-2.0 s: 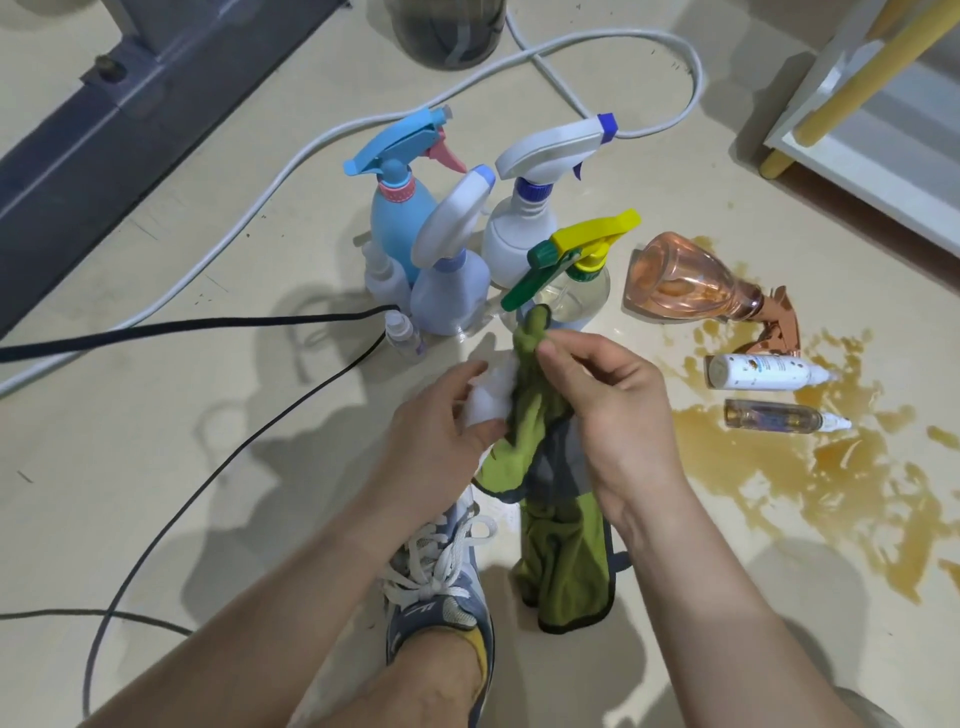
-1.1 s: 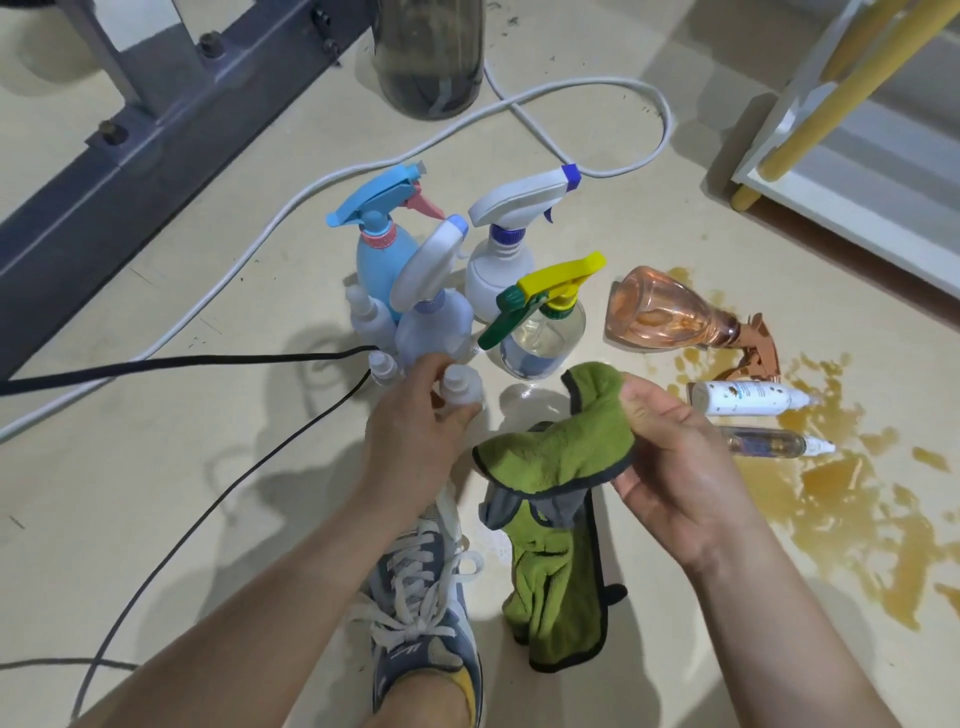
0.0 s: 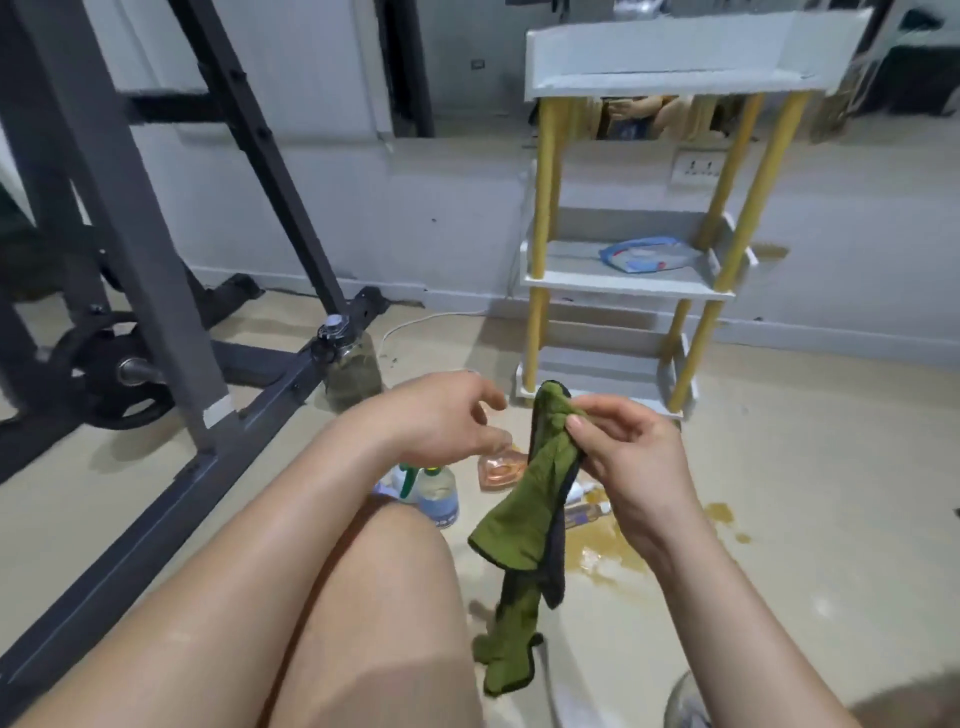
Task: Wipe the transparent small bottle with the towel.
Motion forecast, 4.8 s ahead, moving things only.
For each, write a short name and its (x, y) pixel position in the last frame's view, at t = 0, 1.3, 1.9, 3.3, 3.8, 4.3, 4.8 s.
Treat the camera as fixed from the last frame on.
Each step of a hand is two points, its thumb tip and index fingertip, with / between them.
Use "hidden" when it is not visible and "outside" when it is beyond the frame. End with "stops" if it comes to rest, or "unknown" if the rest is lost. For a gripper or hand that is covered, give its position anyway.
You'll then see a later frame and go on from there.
green and gray towel: (528, 525) (623, 577) (612, 522) (477, 578) (502, 579) (497, 569) (490, 552)
small transparent bottle with purple label: (585, 513) (590, 510) (623, 451) (473, 529) (454, 518) stops
left hand: (513, 439)/(511, 407) (578, 512)/(567, 506) (613, 473)/(594, 468) (474, 525)/(464, 534) (457, 515)/(452, 510) (451, 510)/(454, 495) (432, 505)/(436, 510)
right hand: (566, 423)/(565, 408) (647, 544)/(639, 544) (618, 459)/(609, 454) (481, 511)/(481, 503) (474, 523)/(468, 498) (460, 550)/(455, 533) (466, 492)/(470, 512)

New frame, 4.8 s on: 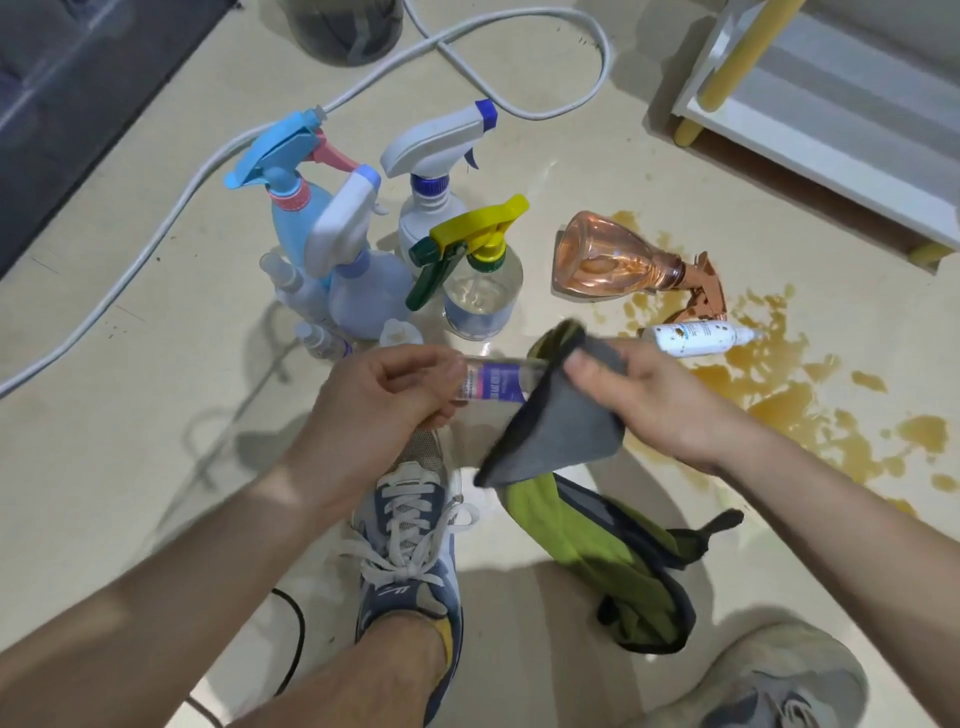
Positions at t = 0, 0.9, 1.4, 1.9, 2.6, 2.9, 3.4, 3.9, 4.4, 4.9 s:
green and gray towel: (578, 503) (540, 511) (595, 525) (555, 527) (568, 518) (573, 514) (588, 510) (580, 536) (564, 513) (598, 526)
small transparent bottle with purple label: (498, 381) (531, 379) (528, 412) (548, 352) (549, 369) (538, 391) (532, 397) (473, 413) (515, 351) (508, 416)
left hand: (468, 368)/(473, 363) (524, 455)/(491, 428) (530, 428)/(523, 383) (545, 362)/(547, 410) (541, 393)/(537, 426) (520, 409)/(503, 409) (523, 390)/(529, 377) (468, 351)/(469, 392) (547, 360)/(538, 369) (541, 426)/(502, 417)
right hand: (552, 354)/(546, 387) (508, 383)/(503, 422) (552, 457)/(578, 458) (566, 338)/(544, 324) (584, 299)/(576, 276) (577, 333)/(586, 365) (568, 352)/(572, 409) (500, 438)/(502, 392) (578, 376)/(580, 435) (541, 407)/(522, 359)

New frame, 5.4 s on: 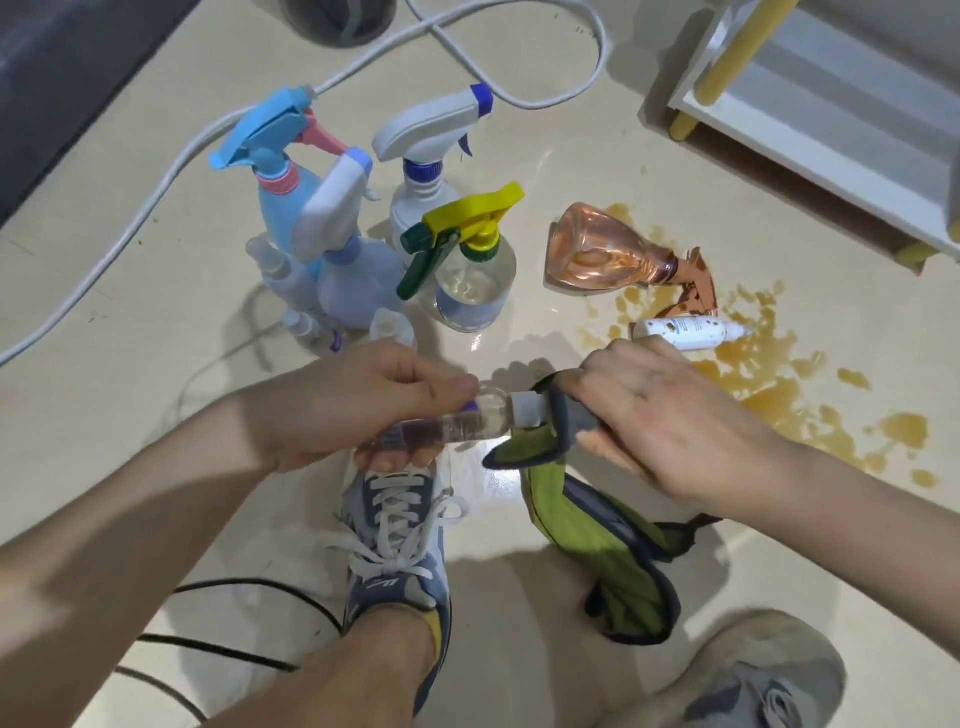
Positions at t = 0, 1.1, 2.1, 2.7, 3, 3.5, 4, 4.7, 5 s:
green and gray towel: (588, 518) (593, 486) (650, 554) (600, 504) (607, 509) (590, 502) (590, 508) (557, 495) (536, 462)
small transparent bottle with purple label: (462, 422) (522, 374) (513, 337) (570, 401) (519, 389) (516, 399) (515, 411) (558, 368) (537, 366)
left hand: (490, 381)/(473, 439) (539, 323)/(500, 388) (512, 309)/(507, 311) (566, 426)/(566, 384) (530, 408)/(543, 376) (530, 417)/(530, 392) (534, 436)/(546, 414) (573, 383)/(562, 363) (542, 381)/(522, 355)
right hand: (575, 411)/(575, 386) (574, 308)/(563, 391) (525, 405)/(485, 387) (660, 322)/(582, 390) (590, 377)/(568, 368) (583, 373)/(565, 361) (568, 380)/(540, 358) (597, 323)/(598, 282) (541, 380)/(538, 331)

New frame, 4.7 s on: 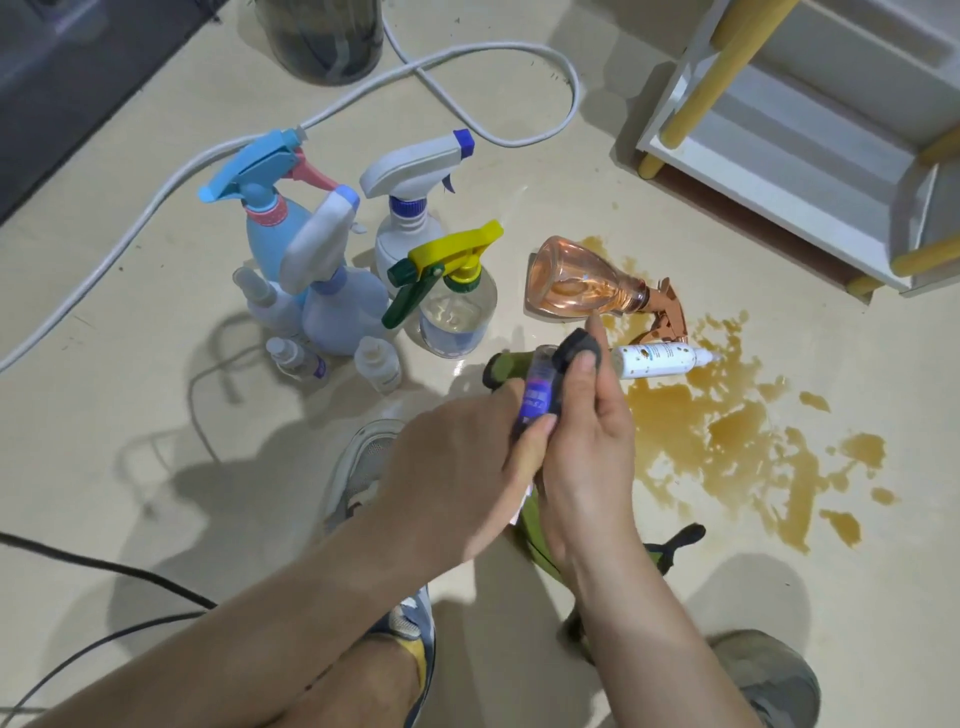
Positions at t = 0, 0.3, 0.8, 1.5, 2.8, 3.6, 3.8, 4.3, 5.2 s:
green and gray towel: (537, 518) (517, 485) (537, 535) (544, 545) (564, 543) (528, 502) (521, 510) (497, 507) (515, 520)
small transparent bottle with purple label: (537, 395) (520, 394) (506, 450) (458, 411) (480, 432) (499, 435) (498, 444) (490, 411) (428, 421)
left hand: (551, 410)/(541, 390) (522, 408)/(503, 381) (476, 440)/(486, 391) (463, 382)/(432, 408) (456, 386)/(449, 434) (500, 470)/(498, 405) (503, 482)/(501, 405) (487, 468)/(490, 443) (400, 423)/(388, 407)
right hand: (572, 351)/(573, 312) (520, 406)/(518, 358) (490, 429)/(472, 433) (465, 496)/(474, 476) (520, 458)/(506, 418) (590, 375)/(546, 393) (576, 372)/(523, 390) (473, 414)/(461, 417) (472, 404)/(469, 412)

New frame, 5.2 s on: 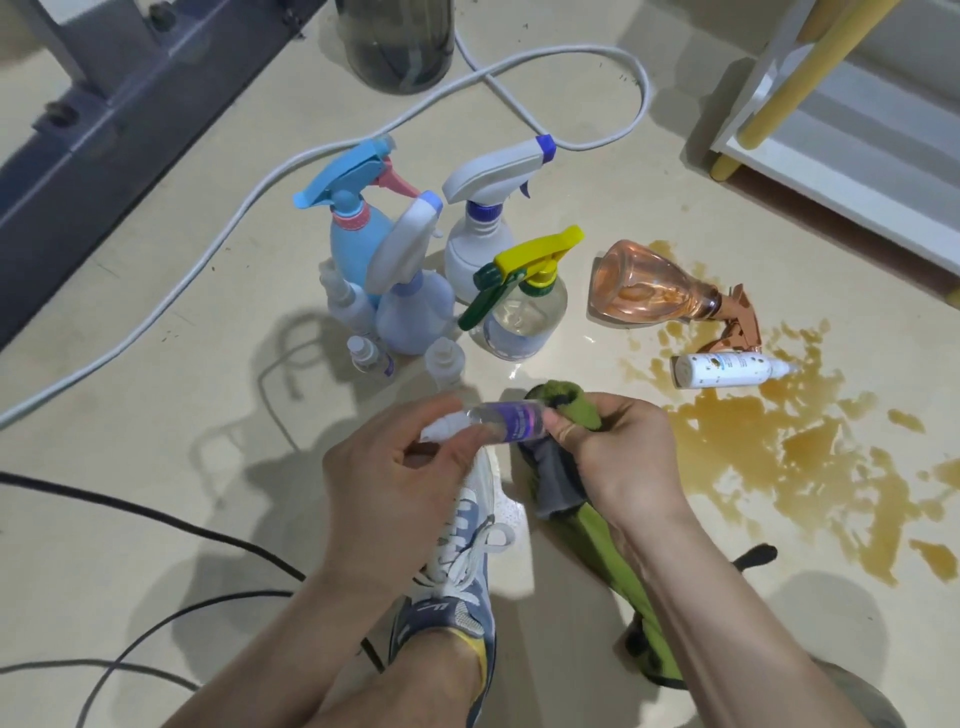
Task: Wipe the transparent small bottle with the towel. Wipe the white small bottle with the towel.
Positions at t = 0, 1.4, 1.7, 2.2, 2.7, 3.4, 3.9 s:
green and gray towel: (585, 525) (579, 527) (621, 552) outside (885, 629) (791, 559) (813, 572)
small transparent bottle with purple label: (495, 422) (396, 378) (398, 365) stops
small white spray bottle: (729, 369) (729, 369) (729, 369) (729, 369) (740, 371) (722, 412) (739, 445)
left hand: (482, 423)/(467, 406) (397, 378)/(400, 363) (388, 357)/(386, 318) outside (752, 400)/(745, 406) (773, 445)/(751, 452) (809, 475)/(764, 452)
right hand: (542, 407)/(540, 415) (549, 433)/(524, 418) (618, 436)/(588, 430) unknown

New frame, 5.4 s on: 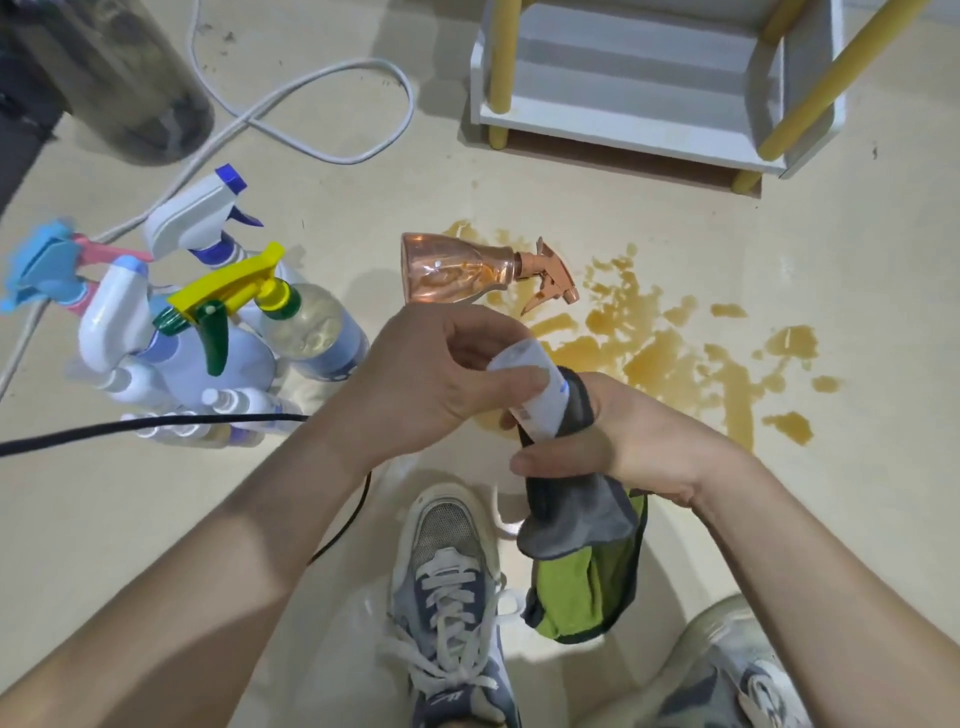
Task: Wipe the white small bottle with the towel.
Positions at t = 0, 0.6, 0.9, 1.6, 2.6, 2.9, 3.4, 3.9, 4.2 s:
green and gray towel: (582, 518) (599, 495) (575, 483) (584, 499) (572, 516) (561, 504) (569, 517) (573, 537) (596, 533)
small white spray bottle: (531, 387) (536, 391) (520, 365) (558, 419) (503, 408) (558, 367) (543, 373) (490, 412) (549, 389)
left hand: (543, 378)/(540, 343) (512, 405)/(522, 344) (501, 393)/(476, 342) (542, 416)/(544, 381) (501, 347)/(467, 423) (539, 359)/(513, 386) (539, 365)/(526, 354) (471, 336)/(469, 391) (512, 306)/(500, 370)
right hand: (513, 462)/(512, 435) (532, 409)/(552, 444) (603, 301)/(579, 337) (561, 424)/(546, 427) (520, 390)/(517, 379) (611, 324)/(563, 329) (547, 341)/(534, 409) (495, 453)/(501, 394) (587, 330)/(593, 425)

